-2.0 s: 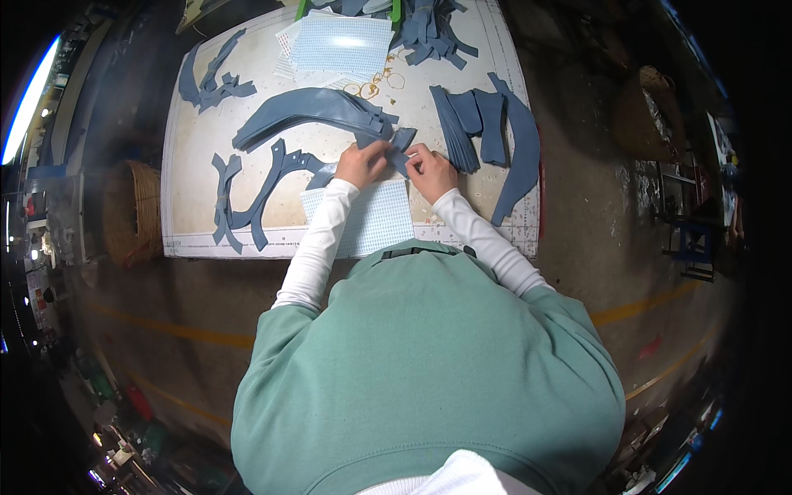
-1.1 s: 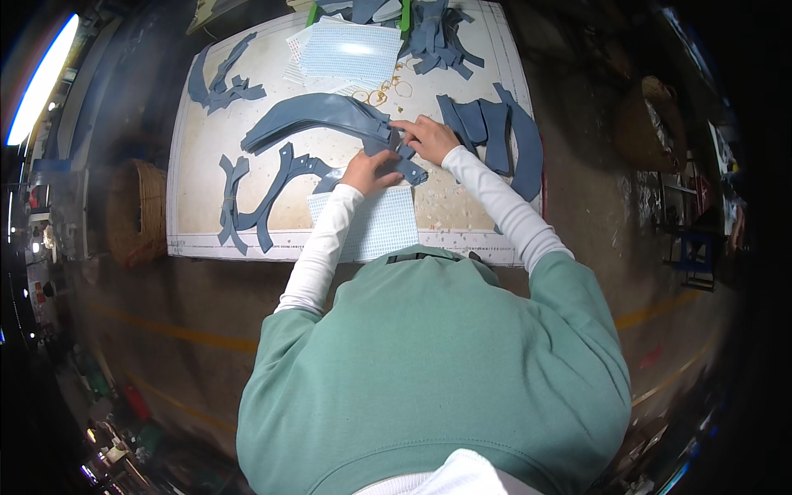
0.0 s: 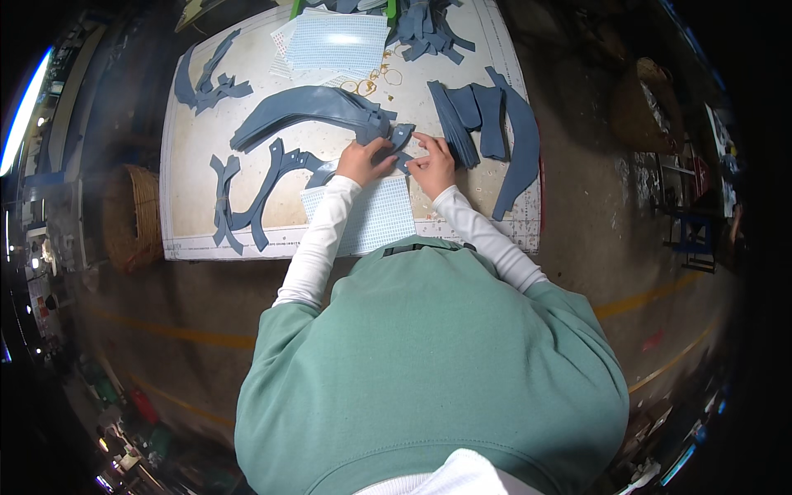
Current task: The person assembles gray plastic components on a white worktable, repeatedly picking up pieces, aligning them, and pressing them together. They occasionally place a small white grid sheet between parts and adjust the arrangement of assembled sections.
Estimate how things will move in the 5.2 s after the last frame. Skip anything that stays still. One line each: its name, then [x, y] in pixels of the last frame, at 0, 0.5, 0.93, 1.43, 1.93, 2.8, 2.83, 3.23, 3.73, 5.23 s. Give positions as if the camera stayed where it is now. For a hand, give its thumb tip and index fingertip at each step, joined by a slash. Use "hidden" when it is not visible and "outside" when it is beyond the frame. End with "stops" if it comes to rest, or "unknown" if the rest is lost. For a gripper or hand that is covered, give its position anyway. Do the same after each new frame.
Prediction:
left hand: [391, 157]/[387, 146] [385, 152]/[388, 141] [390, 160]/[389, 145] [387, 161]/[385, 145] [379, 152]/[382, 131] [389, 164]/[386, 150] [389, 164]/[386, 150] [389, 164]/[386, 150] [380, 152]/[389, 131] [387, 160]/[381, 125]
right hand: [410, 165]/[413, 134] [422, 141]/[413, 112] [407, 123]/[378, 103] [406, 121]/[392, 96] [411, 163]/[408, 142] [412, 158]/[403, 124] [412, 159]/[403, 126] [417, 160]/[400, 131] [409, 127]/[374, 92] [405, 118]/[404, 117]

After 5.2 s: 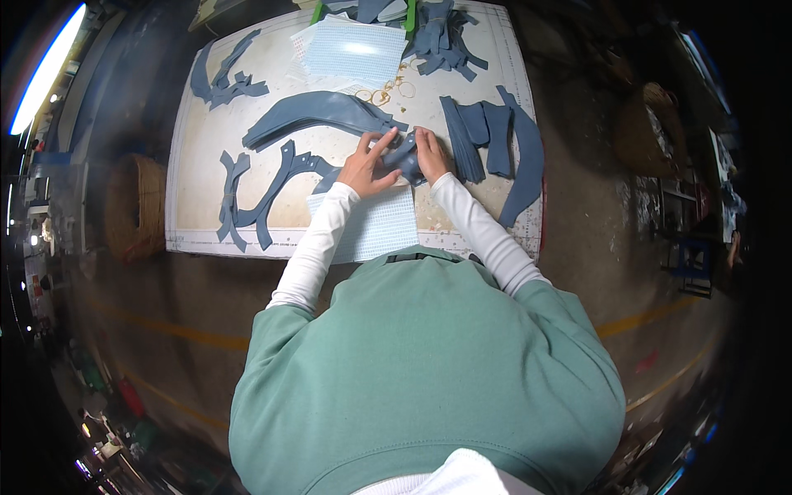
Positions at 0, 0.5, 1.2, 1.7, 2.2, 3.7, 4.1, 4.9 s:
white grid sticker sheet: [376, 223] [376, 223] [376, 223] [376, 223] [393, 217] [382, 225] [363, 225] [363, 225]
thin bunch of gray forked pieces: [386, 161] [345, 153] [279, 176] hidden hidden hidden hidden hidden
left hand: [395, 170]/[393, 136] [355, 163]/[342, 141] [269, 206]/[259, 193] [309, 175]/[306, 166] [376, 192]/[375, 186] [382, 195]/[381, 192] [341, 186]/[341, 182] [401, 179]/[404, 163]
right hand: [416, 131]/[414, 130] [357, 144]/[349, 96] [292, 153]/[290, 125] [383, 178]/[380, 170] [400, 181]/[402, 179] [399, 187]/[393, 165] [427, 167]/[428, 163] [424, 174]/[427, 173]

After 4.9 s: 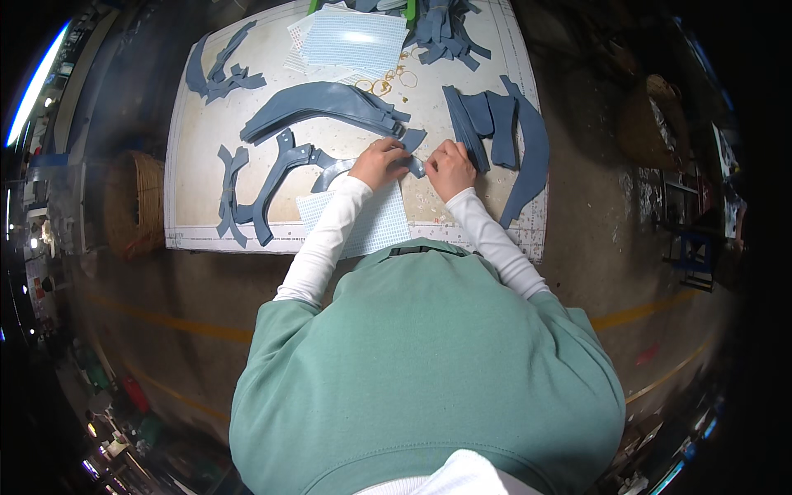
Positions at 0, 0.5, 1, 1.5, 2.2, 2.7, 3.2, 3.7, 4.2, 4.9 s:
white grid sticker sheet: [366, 219] [366, 219] [366, 219] [366, 219] [366, 219] [366, 219] [362, 222] [438, 130] [503, 45] [489, 49]
single gray forked piece: [366, 161] [368, 160] [368, 160] [367, 159] [369, 158] [366, 158] [369, 163] [366, 169] [353, 173] [354, 172]
left hand: [404, 170]/[407, 154] [403, 158]/[398, 145] [396, 160]/[396, 151] [394, 161]/[396, 152] [389, 159]/[387, 147] [387, 158]/[388, 142] [378, 173]/[369, 160] [365, 170]/[362, 169] [356, 176]/[361, 173] [358, 177]/[361, 166]
right hand: [427, 165]/[430, 164] [420, 137]/[418, 134] [421, 125]/[409, 109] [415, 127]/[398, 106] [421, 169]/[430, 148] [439, 164]/[439, 148] [387, 197]/[386, 183] [487, 107]/[484, 102] [529, 67]/[531, 64] [378, 145]/[375, 142]

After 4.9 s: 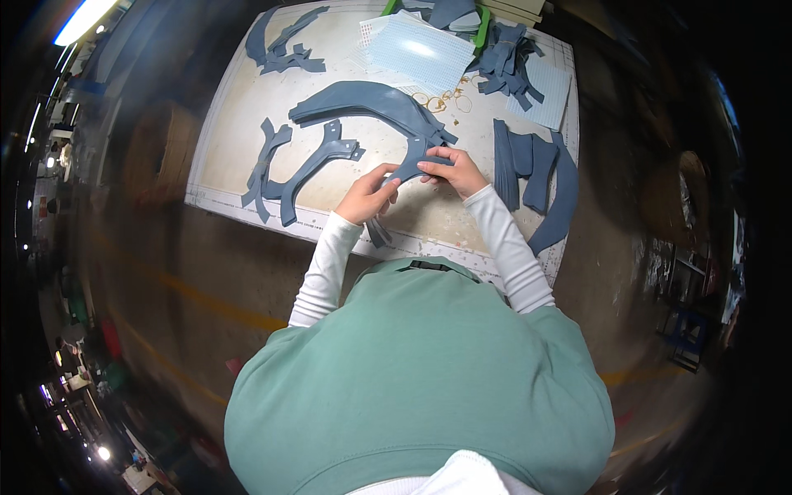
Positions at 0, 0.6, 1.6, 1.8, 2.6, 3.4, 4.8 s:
single gray forked piece: [394, 178] [315, 151] hidden hidden hidden hidden hidden
stack of gray curved forked pieces: [309, 167] [309, 167] [339, 173] [383, 178] [375, 120] [395, 182] [397, 183]
stack of gray curved forked pieces: hidden hidden hidden hidden [479, 179] [525, 189] [376, 216]
left hand: [396, 184]/[401, 175] [298, 166]/[299, 161] [366, 172]/[353, 162] [404, 188]/[399, 167] [369, 121]/[359, 111] [354, 173]/[342, 171] [347, 219]/[342, 219]
right hand: [423, 159]/[419, 155] [350, 139]/[347, 130] [411, 194]/[411, 183] [417, 185]/[422, 163] [481, 185]/[492, 171] [533, 192]/[543, 176] [405, 229]/[411, 212]

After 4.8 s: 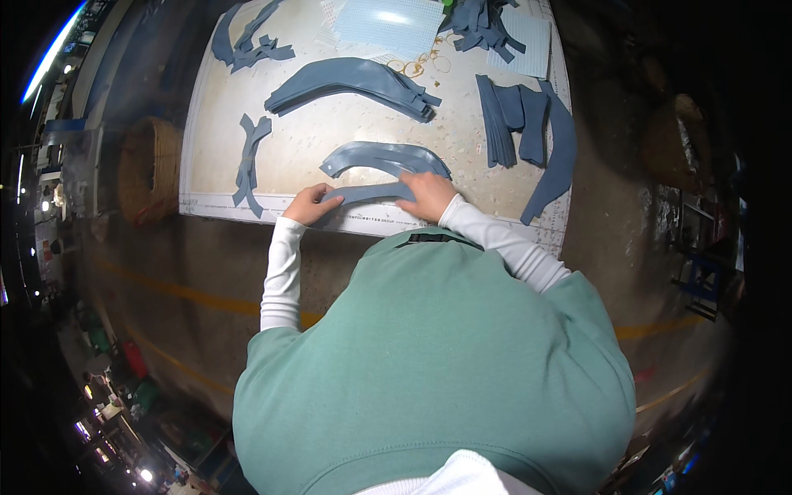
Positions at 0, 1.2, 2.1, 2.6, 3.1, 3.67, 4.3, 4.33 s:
left hand: [341, 200]/[336, 201] [355, 161]/[354, 142] [358, 168]/[348, 144] [337, 213]/[324, 200] [340, 207]/[333, 192] [351, 164]/[338, 148] [365, 168]/[363, 148] [365, 168]/[363, 148]
right hand: [401, 201]/[405, 182] [410, 159]/[410, 143] [418, 171]/[410, 143] [395, 204]/[390, 186] [404, 212]/[401, 192] [417, 166]/[418, 147] [427, 174]/[426, 150] [427, 175]/[425, 150]

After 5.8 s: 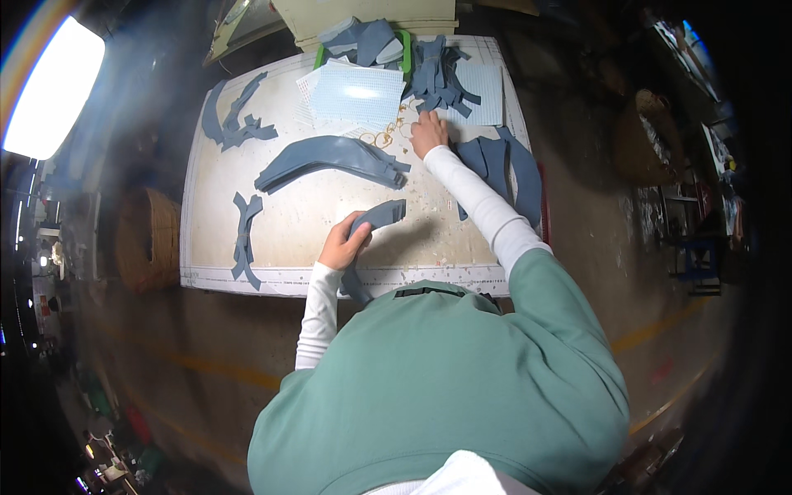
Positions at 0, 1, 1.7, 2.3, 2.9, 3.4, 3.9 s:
stack of gray curved forked pieces: [358, 229] [377, 201] [376, 199] [370, 193] [372, 226] [349, 220] [308, 229]
yellow rubber band: hidden [418, 156] [413, 184] hidden hidden hidden hidden
left hand: [366, 224]/[372, 220] [371, 183]/[392, 185] [383, 195]/[386, 182] [368, 213]/[367, 198] [353, 261]/[331, 235] [325, 250]/[316, 235] [409, 187]/[395, 167]
right hand: [415, 134]/[415, 128] [422, 195]/[398, 139] [399, 214]/[388, 164] [395, 184]/[389, 164] [406, 223]/[408, 199] [382, 216]/[381, 191] [442, 153]/[445, 134]

